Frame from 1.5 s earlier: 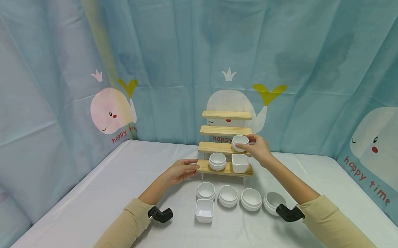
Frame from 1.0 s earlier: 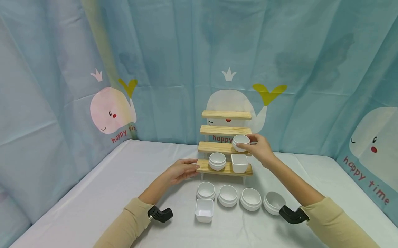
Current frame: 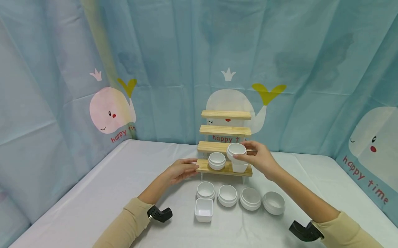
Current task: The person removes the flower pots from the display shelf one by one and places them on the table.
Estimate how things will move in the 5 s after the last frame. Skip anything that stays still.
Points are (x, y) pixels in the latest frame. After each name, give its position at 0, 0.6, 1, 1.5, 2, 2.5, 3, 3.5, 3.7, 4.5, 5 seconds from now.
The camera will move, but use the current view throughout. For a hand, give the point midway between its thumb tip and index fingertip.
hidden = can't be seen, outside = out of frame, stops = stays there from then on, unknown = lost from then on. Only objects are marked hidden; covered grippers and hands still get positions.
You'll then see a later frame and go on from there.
round white flower pot: (236, 152) (232, 169) (230, 184) (230, 197) (231, 206) (230, 212) (229, 216) stops
right hand: (233, 151) (229, 168) (228, 183) (227, 197) (228, 206) (227, 213) (226, 218) (225, 217) (225, 217) (229, 205) (232, 195)

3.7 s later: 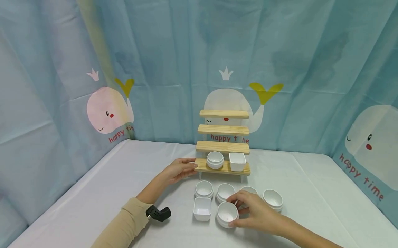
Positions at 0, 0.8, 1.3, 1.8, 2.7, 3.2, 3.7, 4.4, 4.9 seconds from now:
right hand: (223, 216) (228, 204) (230, 194) (226, 182) (216, 163) (213, 155) (210, 154) stops

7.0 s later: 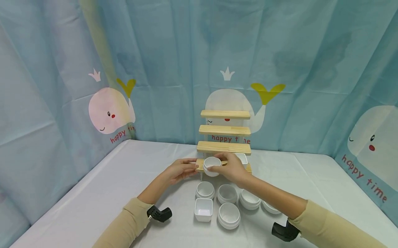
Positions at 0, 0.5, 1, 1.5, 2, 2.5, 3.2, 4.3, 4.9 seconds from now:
round white flower pot: (212, 166) (215, 172) (221, 176) (227, 181) (235, 187) (244, 193) (252, 205) (256, 218) (255, 220)
right hand: (207, 164) (210, 170) (217, 174) (223, 178) (231, 185) (240, 192) (249, 203) (253, 218) (252, 219)

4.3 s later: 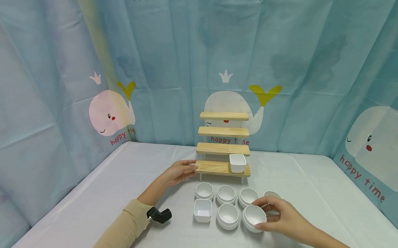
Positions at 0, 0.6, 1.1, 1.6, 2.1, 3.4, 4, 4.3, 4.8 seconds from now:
right hand: (252, 218) (250, 219) (251, 220) (251, 212) (249, 197) (241, 167) (238, 161) stops

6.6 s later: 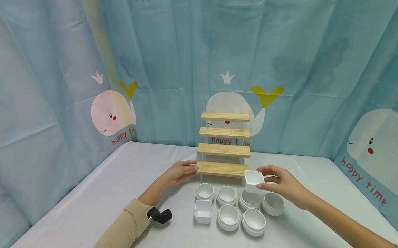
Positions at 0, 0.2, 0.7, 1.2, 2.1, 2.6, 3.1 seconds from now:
square white flower pot: (254, 181) (257, 184) (263, 193) (271, 201) (281, 220) (280, 222) (280, 224)
right hand: (254, 179) (257, 182) (263, 190) (272, 199) (282, 218) unknown

